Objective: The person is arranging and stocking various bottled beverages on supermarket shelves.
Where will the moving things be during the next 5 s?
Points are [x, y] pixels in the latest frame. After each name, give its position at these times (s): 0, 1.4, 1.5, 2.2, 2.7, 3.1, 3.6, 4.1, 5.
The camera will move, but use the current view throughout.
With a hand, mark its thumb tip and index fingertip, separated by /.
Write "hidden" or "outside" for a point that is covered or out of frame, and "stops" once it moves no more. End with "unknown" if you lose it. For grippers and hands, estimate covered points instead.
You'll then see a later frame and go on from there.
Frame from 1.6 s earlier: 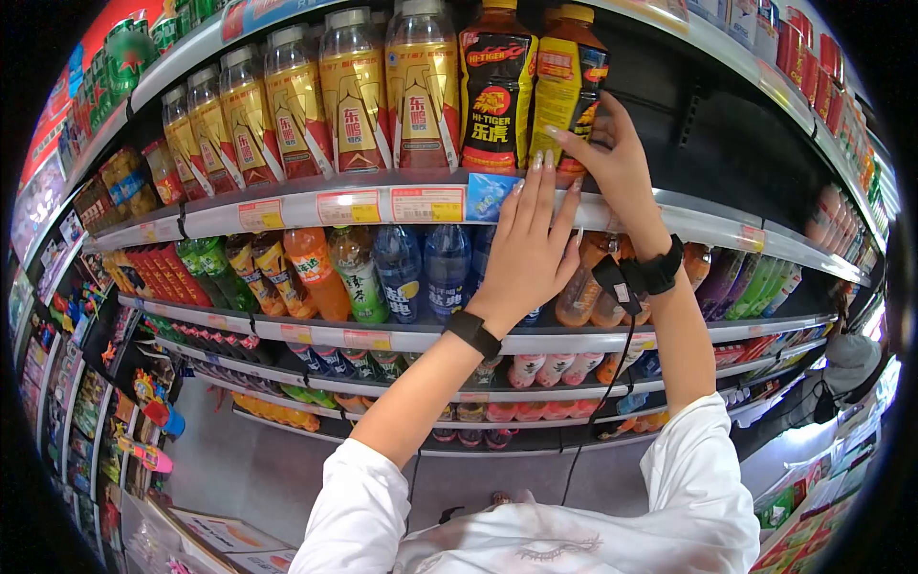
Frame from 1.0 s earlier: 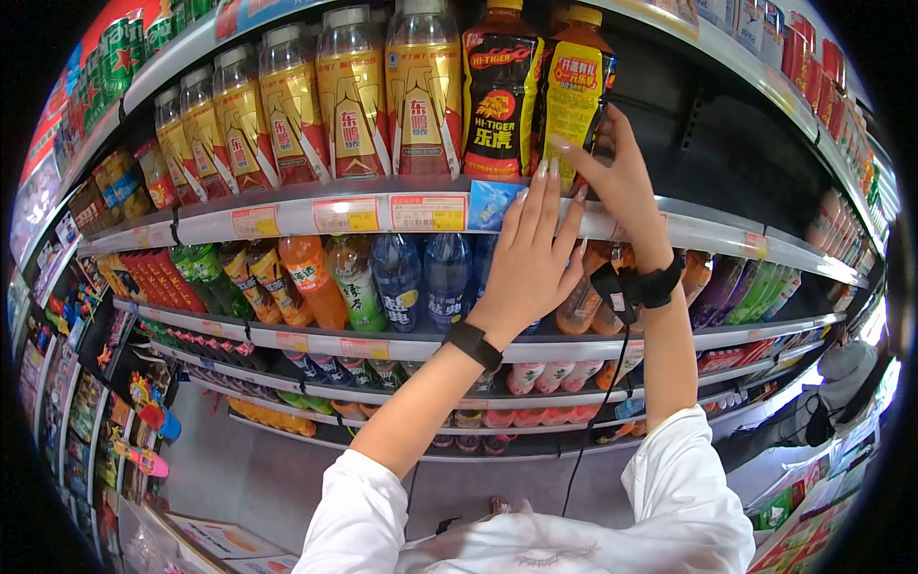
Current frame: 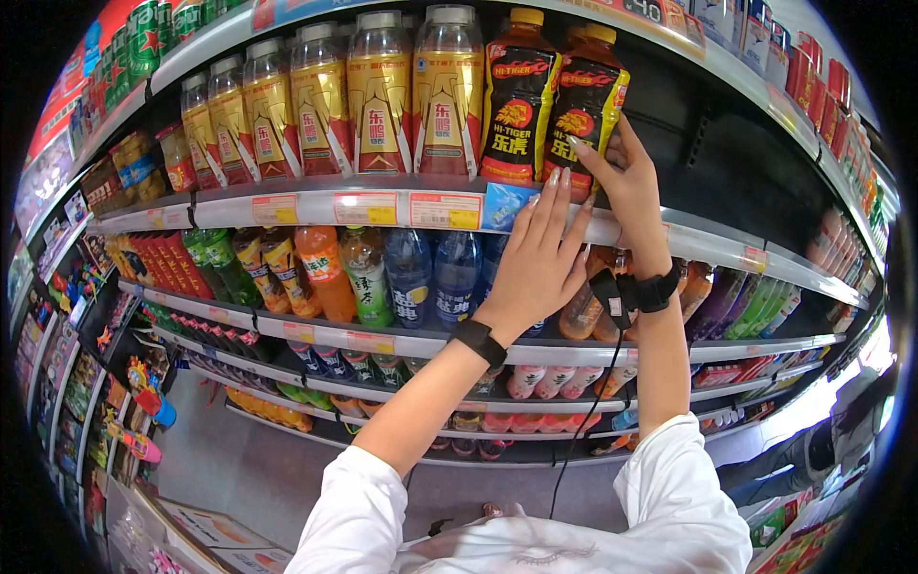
left hand: [579, 255]/[584, 206] [578, 254]/[589, 201] [579, 255]/[590, 201] [580, 255]/[589, 201] [581, 255]/[590, 201] [526, 319]/[553, 277] outside unknown
right hand: [577, 148]/[602, 108] [595, 144]/[598, 114] [596, 144]/[598, 114] [596, 85]/[562, 95] [602, 87]/[568, 97] [677, 164]/[680, 131] [366, 417]/[358, 404] [225, 537]/[216, 533] unknown

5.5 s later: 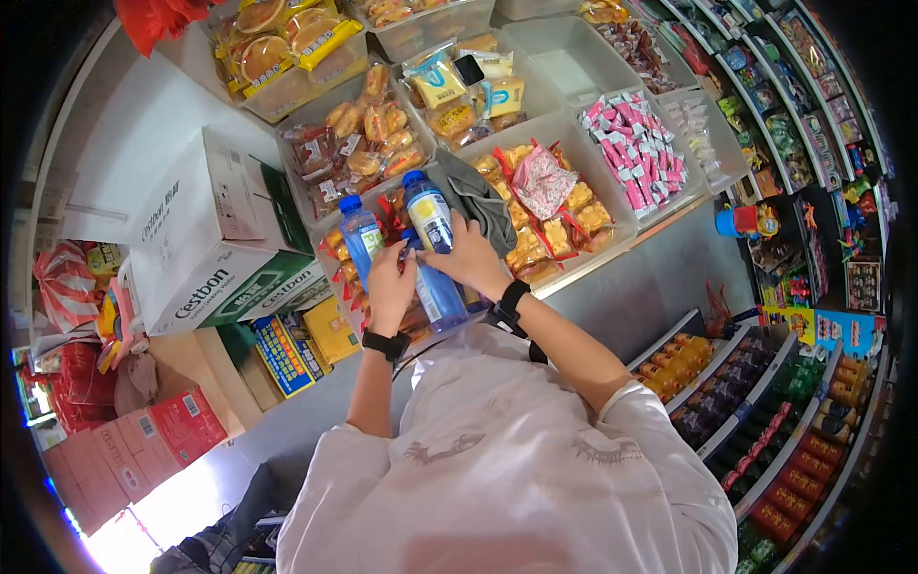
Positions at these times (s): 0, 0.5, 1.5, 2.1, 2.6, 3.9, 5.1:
blue bottle with lemon label: [430, 217] [455, 244] [685, 534] hidden hidden hidden hidden
left hand: [412, 252]/[403, 242] [432, 249]/[429, 251] [640, 490]/[661, 445] outside unknown
right hand: [423, 255]/[460, 211] [456, 271]/[471, 236] [618, 521]/[687, 484] outside unknown

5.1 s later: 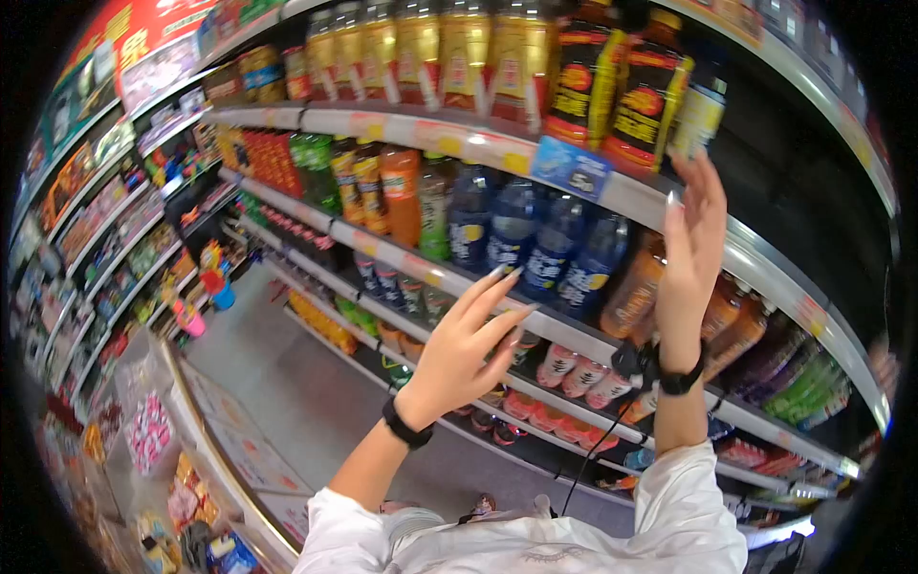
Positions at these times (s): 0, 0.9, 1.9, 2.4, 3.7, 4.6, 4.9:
blue bottle with green lime label: outside outside outside outside [263, 394] [748, 233] [752, 176]
left hand: [507, 338]/[530, 310] outside outside outside [311, 455]/[258, 392] [717, 290]/[709, 224] [744, 218]/[718, 164]
right hand: [669, 203]/[688, 151] [189, 536]/[183, 537] outside outside [278, 452]/[283, 364] [739, 253]/[748, 203] [748, 172]/[746, 150]

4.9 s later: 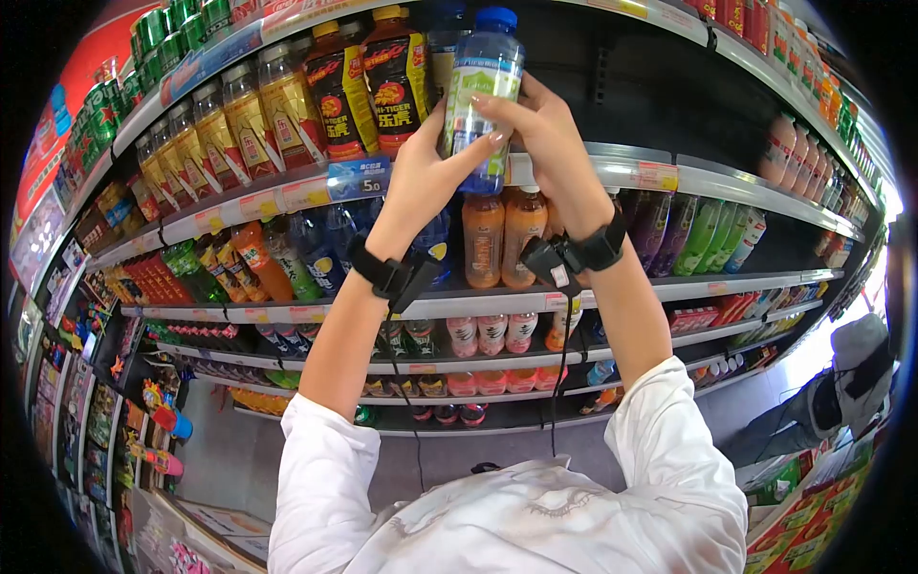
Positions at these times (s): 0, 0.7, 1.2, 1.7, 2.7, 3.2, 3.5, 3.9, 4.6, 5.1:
blue bottle with green lime label: [482, 103] [467, 73] [459, 65] [453, 71] [453, 68] [454, 69] [454, 67] [455, 71] [455, 89] [455, 89]
left hand: [496, 140]/[468, 107] [489, 121]/[447, 69] [475, 129]/[451, 79] [473, 136]/[450, 91] [477, 143]/[480, 98] [477, 143]/[482, 99] [476, 142]/[481, 100] [477, 146]/[483, 107] [412, 311]/[410, 264] [372, 473]/[338, 459]
right hand: [474, 103]/[483, 82] [465, 59]/[468, 45] [454, 70]/[470, 33] [455, 81]/[468, 59] [478, 50]/[449, 59] [480, 58]/[448, 65] [480, 59]/[449, 63] [481, 57]/[449, 65] [439, 185]/[461, 133] [244, 480]/[203, 463]

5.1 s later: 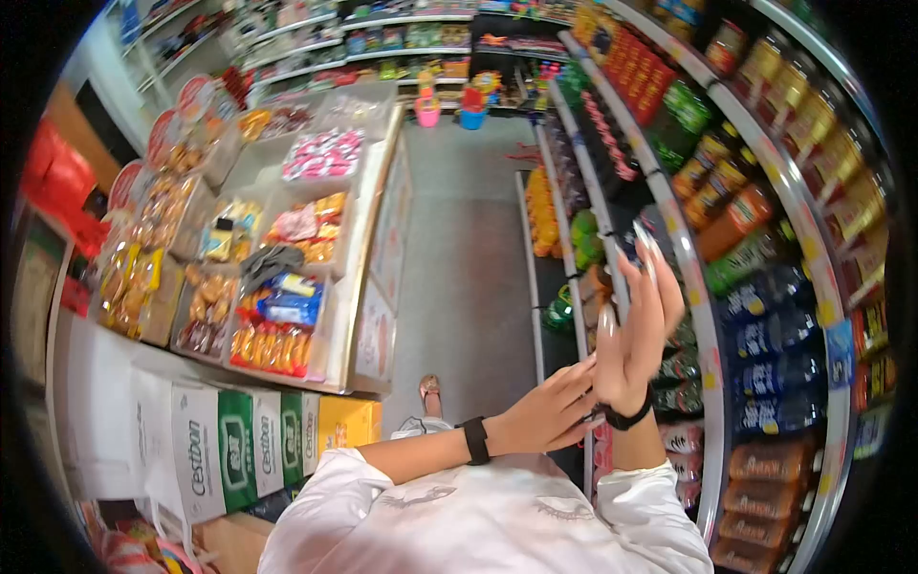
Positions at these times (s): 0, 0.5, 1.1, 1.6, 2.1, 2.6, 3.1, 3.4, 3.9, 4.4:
blue bottle with lemon label: [288, 310] [288, 310] [288, 310] [285, 306] [288, 313] [288, 315] [290, 263] [348, 228] [576, 247] [812, 434]
left hand: [590, 424]/[603, 386] [456, 376]/[462, 352] [374, 326]/[373, 294] [281, 309]/[276, 307] [278, 304]/[282, 309] [269, 305]/[280, 307] [278, 263]/[279, 257] [339, 232]/[333, 216] [581, 274]/[582, 234] [789, 473]/[833, 419]
right hand: [605, 313]/[636, 265] [386, 488]/[326, 470] [278, 325]/[245, 307] [289, 292]/[276, 282] [304, 326]/[283, 294] [305, 320]/[286, 293] [304, 254]/[296, 247] [351, 234]/[359, 214] [579, 297]/[627, 241] [784, 471]/[840, 453]

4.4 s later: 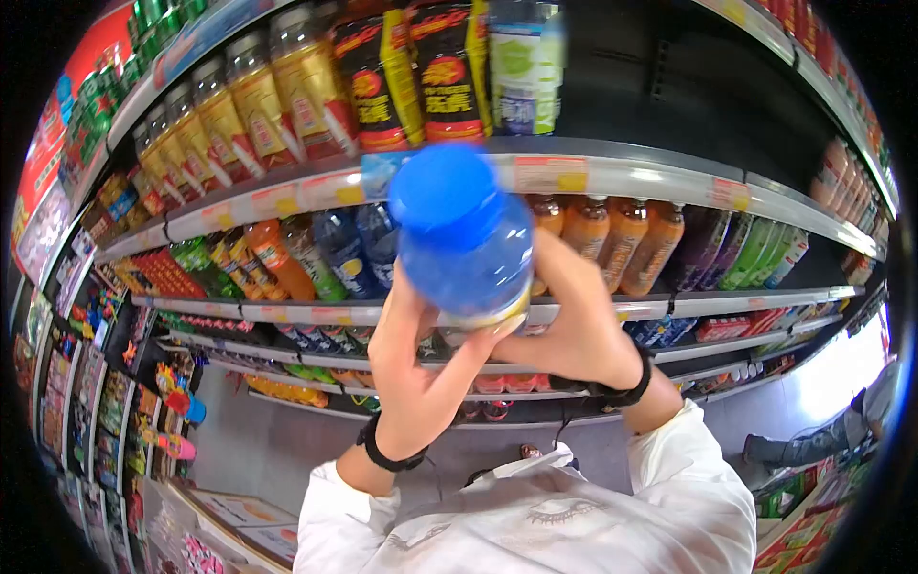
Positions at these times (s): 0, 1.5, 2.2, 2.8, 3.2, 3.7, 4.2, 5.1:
blue bottle with lemon label: [468, 251] [590, 55] [581, 54] [582, 51] [585, 51] hidden hidden hidden
left hand: [489, 326]/[431, 245] [613, 187]/[617, 132] [626, 191]/[614, 139] [622, 186]/[609, 142] [621, 189]/[605, 140] [380, 381]/[374, 343] outside outside
right hand: [485, 333]/[492, 219] [578, 72]/[580, 46] [567, 84]/[586, 48] [571, 90]/[578, 57] [575, 90]/[596, 42] [509, 140]/[528, 69] [195, 472]/[184, 477] outside

